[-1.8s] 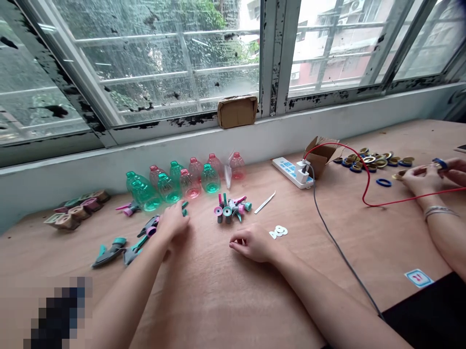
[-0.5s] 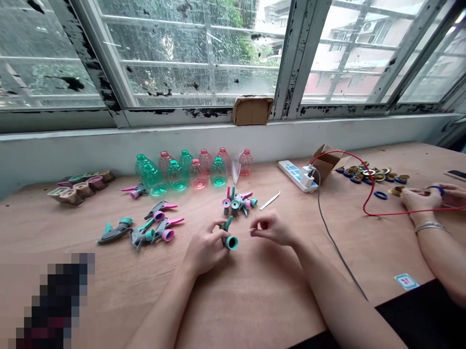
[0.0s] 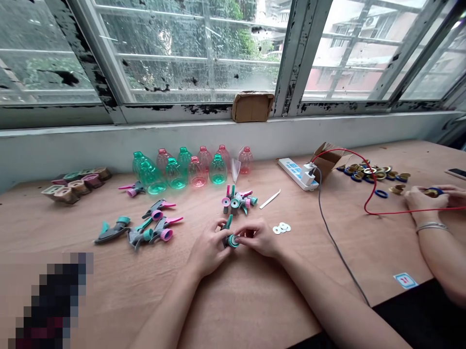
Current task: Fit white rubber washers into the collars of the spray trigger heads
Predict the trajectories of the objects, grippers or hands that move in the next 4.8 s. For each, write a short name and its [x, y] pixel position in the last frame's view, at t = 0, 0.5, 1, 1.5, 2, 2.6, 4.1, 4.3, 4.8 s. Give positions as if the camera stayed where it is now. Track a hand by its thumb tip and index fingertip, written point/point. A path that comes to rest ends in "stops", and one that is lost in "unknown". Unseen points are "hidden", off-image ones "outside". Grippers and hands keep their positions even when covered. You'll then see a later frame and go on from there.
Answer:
teal and grey spray trigger head: [230, 237] [229, 236] [229, 235] [229, 234] [229, 235] [209, 201] [214, 202] stops
pink and grey spray trigger head: [163, 230] [163, 230] [163, 230] [163, 230] [163, 230] [163, 230] [195, 236] [206, 238] [216, 239]
white rubber washer: [234, 239] [233, 240] [232, 237] [233, 236] [233, 237] [210, 202] hidden hidden hidden
left hand: [232, 246]/[237, 238] [231, 245]/[234, 238] [230, 243]/[233, 238] [229, 244]/[233, 237] [229, 244]/[234, 237] [216, 209]/[214, 202] [195, 238]/[204, 238] [204, 244]/[215, 235] [221, 243]/[224, 241]
right hand: [235, 241]/[234, 238] [236, 240]/[232, 239] [235, 238]/[231, 237] [235, 238]/[231, 238] [236, 238]/[232, 239] [241, 228]/[243, 234] [239, 233]/[238, 234] [229, 233]/[229, 232] [218, 241]/[219, 238]

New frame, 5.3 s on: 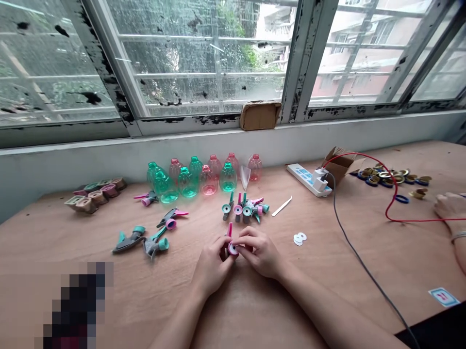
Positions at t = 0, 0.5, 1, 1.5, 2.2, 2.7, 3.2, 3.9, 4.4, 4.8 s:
pink and grey spray trigger head: [232, 245] [231, 247] [233, 244] [232, 245] [234, 245] [214, 234] [217, 206] [217, 213] stops
pink and grey spray trigger head: [170, 219] [170, 219] [170, 219] [170, 219] [170, 219] [170, 219] [170, 219] [170, 219] [170, 219] [188, 223]
white rubber washer: [234, 248] [235, 251] [237, 247] [237, 249] [238, 247] [215, 234] [217, 206] hidden hidden hidden
white rubber washer: hidden hidden hidden hidden hidden hidden hidden hidden [286, 239] [275, 238]
left hand: [236, 251]/[239, 246] [233, 254]/[236, 249] [235, 253]/[238, 248] [235, 254]/[237, 247] [236, 252]/[237, 246] [221, 237]/[217, 232] [223, 211]/[222, 203] [217, 219]/[213, 206] [182, 228]/[177, 219] [191, 229]/[187, 226]
right hand: [238, 249]/[231, 246] [238, 251]/[234, 251] [238, 249]/[234, 247] [240, 250]/[235, 250] [240, 249]/[237, 248] [251, 234]/[249, 237] [246, 247]/[247, 249] [295, 231]/[293, 226] [292, 244]/[289, 238] [279, 242]/[279, 238]

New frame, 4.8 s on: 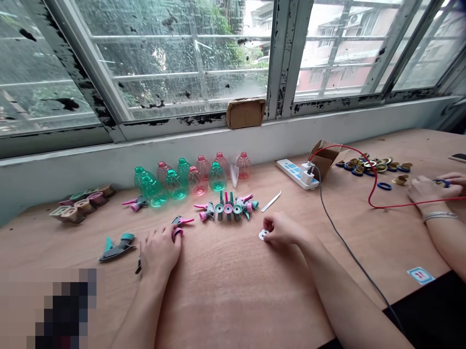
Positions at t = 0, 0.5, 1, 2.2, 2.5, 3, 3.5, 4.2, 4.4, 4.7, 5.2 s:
pink and grey spray trigger head: [178, 226] [183, 226] [180, 224] [227, 249] [226, 248] [226, 249] [227, 247] [188, 212] [190, 213] [191, 216] [191, 216]
teal and grey spray trigger head: [139, 264] [139, 264] [139, 264] [139, 264] [139, 264] [139, 264] [139, 264] [139, 264] [139, 264] [169, 239] [214, 257]
white rubber washer: [264, 235] [260, 229] [250, 223] [230, 252] [230, 251] [230, 251] [230, 250] [187, 212] [190, 213] hidden hidden
left hand: [179, 231]/[176, 229] [186, 232]/[183, 228] [188, 227]/[184, 224] [232, 257]/[234, 250] [232, 256]/[234, 251] [231, 255]/[234, 250] [231, 254]/[234, 249] [192, 214]/[191, 211] [195, 217]/[186, 206] [177, 234]/[169, 233] [213, 239]/[219, 233]
right hand: [268, 238]/[267, 234] [264, 233]/[261, 231] [255, 223]/[251, 224] [235, 251]/[231, 251] [233, 255]/[229, 252] [233, 252]/[227, 251] [232, 252]/[228, 252] [251, 223]/[250, 226] [260, 220]/[259, 223] [264, 236]/[264, 232] [240, 252]/[236, 251]

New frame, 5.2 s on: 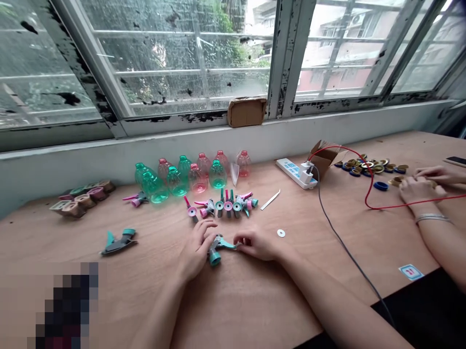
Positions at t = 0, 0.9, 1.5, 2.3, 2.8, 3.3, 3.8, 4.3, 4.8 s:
teal and grey spray trigger head: [216, 249] [228, 240] [228, 243] [225, 241] [192, 229] [183, 216] stops
teal and grey spray trigger head: [120, 243] [120, 243] [120, 243] [120, 243] [120, 243] [120, 243] [120, 243] [131, 237] [211, 221]
white rubber washer: [237, 246] [232, 241] [232, 246] [231, 245] [193, 232] [183, 216] [186, 215] hidden hidden
left hand: [213, 235]/[220, 229] [233, 247]/[237, 240] [234, 249]/[239, 242] [228, 251]/[233, 247] [202, 230]/[195, 227] [188, 220]/[185, 217] [184, 224]/[185, 215] [140, 236]/[131, 227] [216, 225]/[215, 214]
right hand: [240, 248]/[236, 246] [233, 242]/[234, 241] [236, 244]/[233, 245] [235, 245]/[233, 246] [262, 225]/[265, 221] [280, 240]/[276, 237] [255, 243]/[254, 241] [243, 242]/[239, 241] [243, 226]/[242, 225]

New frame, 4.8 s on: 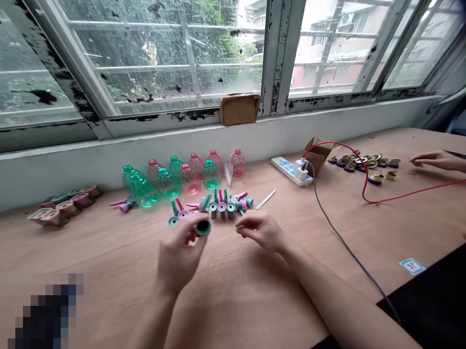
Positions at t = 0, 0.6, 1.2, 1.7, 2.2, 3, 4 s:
teal and grey spray trigger head: [201, 228] [229, 242] [227, 245] [226, 242] [225, 244] [225, 243] [214, 237]
white rubber washer: hidden [231, 241] [230, 245] [229, 244] [228, 246] hidden [217, 239]
left hand: [207, 231]/[207, 219] [235, 252]/[239, 239] [233, 252]/[239, 241] [231, 252]/[238, 235] [233, 249]/[238, 239] [231, 249]/[237, 240] [217, 245]/[218, 233]
right hand: [238, 231]/[236, 229] [230, 242]/[231, 238] [229, 242]/[237, 242] [229, 243]/[233, 241] [231, 246]/[228, 246] [233, 244]/[228, 244] [231, 240]/[228, 229]

